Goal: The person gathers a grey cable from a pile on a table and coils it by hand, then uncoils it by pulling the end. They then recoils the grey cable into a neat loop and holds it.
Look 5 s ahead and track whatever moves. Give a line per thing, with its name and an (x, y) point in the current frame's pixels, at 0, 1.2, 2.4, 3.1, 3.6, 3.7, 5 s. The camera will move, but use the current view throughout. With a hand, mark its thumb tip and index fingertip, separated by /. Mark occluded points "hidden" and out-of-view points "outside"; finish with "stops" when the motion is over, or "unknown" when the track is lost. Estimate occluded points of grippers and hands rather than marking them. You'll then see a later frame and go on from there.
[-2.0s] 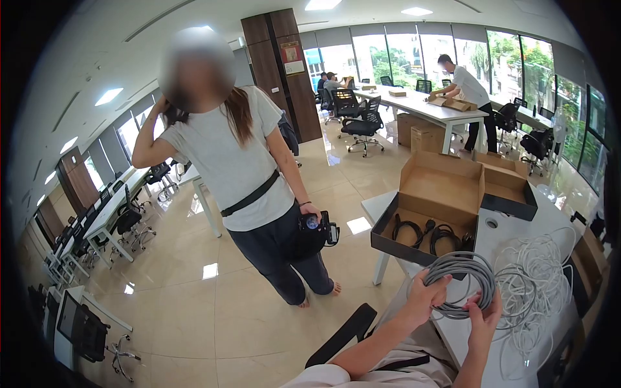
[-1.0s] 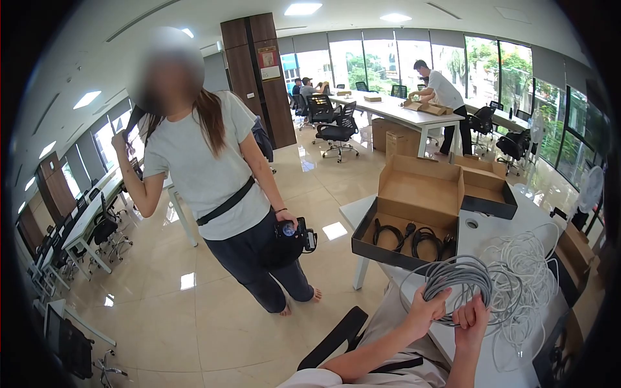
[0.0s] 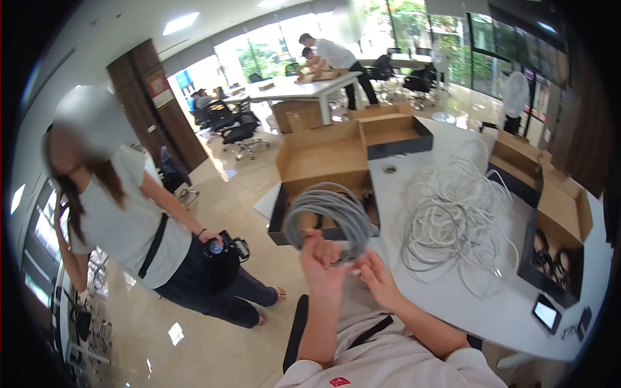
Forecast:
coiled grey cable: (328, 222) (312, 240) (227, 237) (242, 213) (279, 217) (283, 221) (284, 230)
left hand: (315, 233)/(312, 234) (300, 246)/(293, 247) (224, 246)/(227, 258) (244, 222)/(242, 232) (272, 226)/(267, 228) (276, 228)/(270, 229) (276, 241)/(269, 244)
right hand: (360, 271)/(361, 251) (393, 260)/(389, 259) (523, 229)/(521, 223) (555, 238)/(548, 236) (515, 181)/(511, 181) (483, 202)/(485, 194) (356, 259)/(349, 256)

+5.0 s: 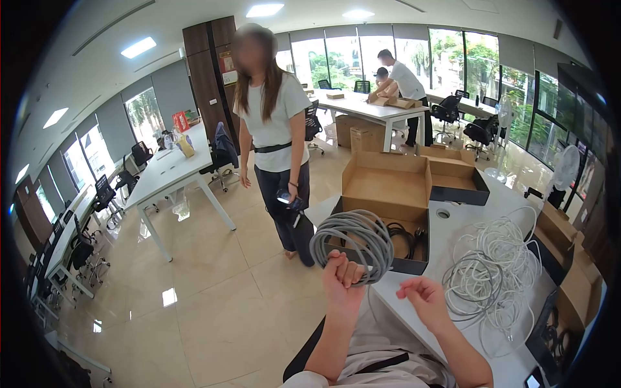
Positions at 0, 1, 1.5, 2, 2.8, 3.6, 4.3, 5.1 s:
coiled grey cable: (353, 246) (370, 273) (397, 286) (406, 290) (382, 300) (358, 309) (365, 312) (392, 300)
left hand: (343, 255)/(337, 257) (350, 278)/(350, 275) (385, 286)/(385, 281) (387, 283)/(396, 259) (360, 298)/(356, 289) (336, 307)/(331, 296) (352, 303)/(348, 281) (387, 280)/(380, 273)
right hand: (408, 292)/(403, 288) (421, 263)/(412, 248) (411, 296)/(412, 286) (414, 292)/(418, 293) (392, 307)/(394, 296) (372, 319)/(376, 310) (377, 318)/(379, 313) (400, 310)/(399, 301)

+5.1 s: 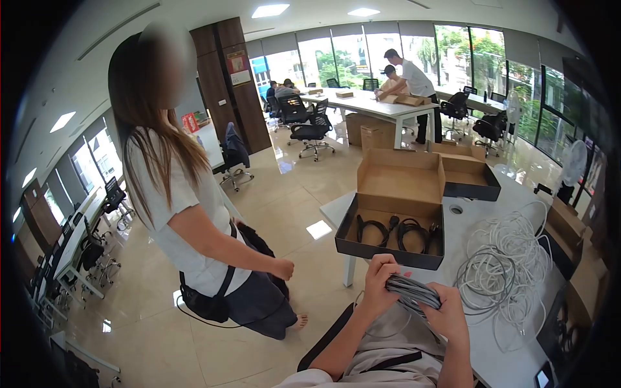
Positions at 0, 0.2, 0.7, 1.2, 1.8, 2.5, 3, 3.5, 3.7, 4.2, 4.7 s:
coiled grey cable: (412, 293) (415, 287) (414, 287) (398, 264) (336, 237) (370, 249) (396, 254) (427, 280) (423, 276) (416, 285) (399, 294)
left hand: (407, 273)/(401, 266) (411, 273)/(407, 261) (406, 294)/(404, 288) (378, 258)/(373, 268) (317, 240)/(321, 264) (341, 255)/(339, 269) (385, 267)/(375, 272) (403, 279)/(399, 276) (402, 272)/(401, 279) (403, 279)/(402, 287) (383, 288)/(386, 299)
right hand: (420, 303)/(419, 293) (424, 298)/(423, 286) (425, 292)/(423, 279) (433, 269)/(440, 256) (397, 299)/(414, 276) (469, 263)/(461, 244) (403, 282)/(405, 267) (394, 296)/(394, 281) (400, 305)/(401, 283) (425, 281)/(426, 272) (410, 280)/(410, 283)

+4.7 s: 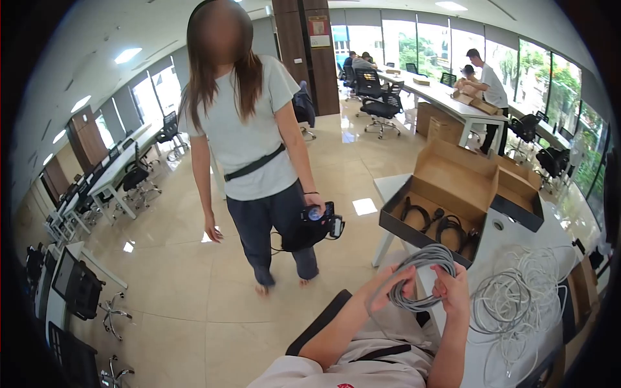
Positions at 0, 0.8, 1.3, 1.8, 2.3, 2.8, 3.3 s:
coiled grey cable: (423, 277) (419, 295) (418, 296) (410, 286) (417, 257) (476, 275) (501, 274)
left hand: (412, 266)/(411, 277) (409, 304)/(412, 301) (411, 298)/(414, 299) (410, 287)/(405, 287) (404, 264)/(398, 266) (462, 275)/(448, 287) (491, 260)/(476, 274)
right hand: (437, 268)/(436, 271) (435, 280)/(438, 283) (433, 279)/(436, 282) (428, 273)/(431, 267) (431, 269)/(430, 257) (493, 283)/(488, 300) (472, 330)/(493, 330)

